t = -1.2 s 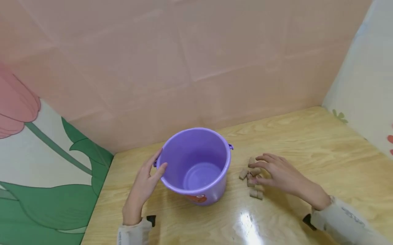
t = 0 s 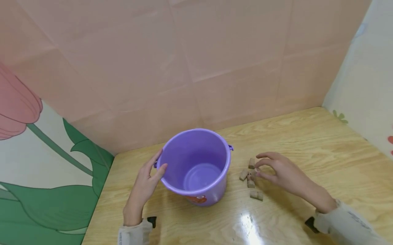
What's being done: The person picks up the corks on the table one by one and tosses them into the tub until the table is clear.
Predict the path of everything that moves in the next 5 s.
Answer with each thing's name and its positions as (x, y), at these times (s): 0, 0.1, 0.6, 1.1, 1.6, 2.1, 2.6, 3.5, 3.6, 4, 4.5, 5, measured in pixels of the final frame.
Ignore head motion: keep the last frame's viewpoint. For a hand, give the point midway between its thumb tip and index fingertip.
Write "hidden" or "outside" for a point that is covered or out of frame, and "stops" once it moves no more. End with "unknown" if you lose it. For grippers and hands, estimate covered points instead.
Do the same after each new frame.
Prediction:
tan cork: (255, 174) (254, 171) (250, 155) (243, 144) (232, 147) (219, 153) (208, 159) (209, 161) (210, 162) (194, 181) stops
right hand: (263, 172) (263, 170) (262, 155) (255, 146) (244, 149) (230, 153) (219, 159) (218, 161) (218, 161) (219, 161) (229, 153) (241, 150)

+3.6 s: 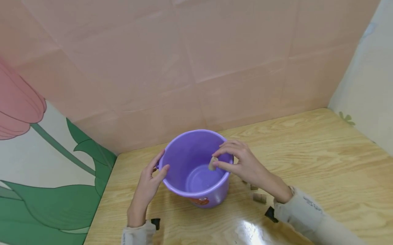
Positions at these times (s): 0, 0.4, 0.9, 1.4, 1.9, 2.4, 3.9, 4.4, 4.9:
tan cork: (212, 164) (196, 183) stops
right hand: (221, 162) (221, 163) (232, 155) (245, 152) (253, 151) (257, 157) (269, 172) (270, 173) (271, 169)

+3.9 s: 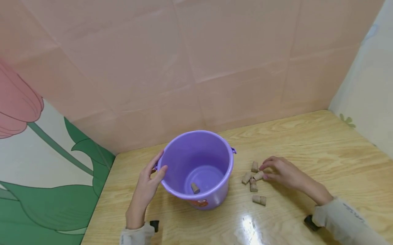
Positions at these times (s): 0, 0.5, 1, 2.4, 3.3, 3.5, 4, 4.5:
tan cork: (259, 176) (259, 176) (259, 172) (240, 141) (222, 153) (219, 154) (209, 161) (209, 161)
right hand: (269, 174) (270, 175) (271, 171) (254, 146) (235, 156) (232, 157) (222, 163) (222, 164)

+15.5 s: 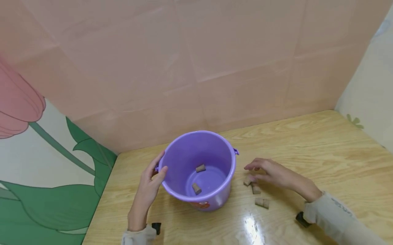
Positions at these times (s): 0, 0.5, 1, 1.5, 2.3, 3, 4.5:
tan cork: (248, 180) (247, 180) (247, 179) (248, 179) (247, 171) (245, 151) (225, 153)
right hand: (256, 174) (256, 176) (257, 176) (257, 177) (258, 167) (258, 151) (238, 152)

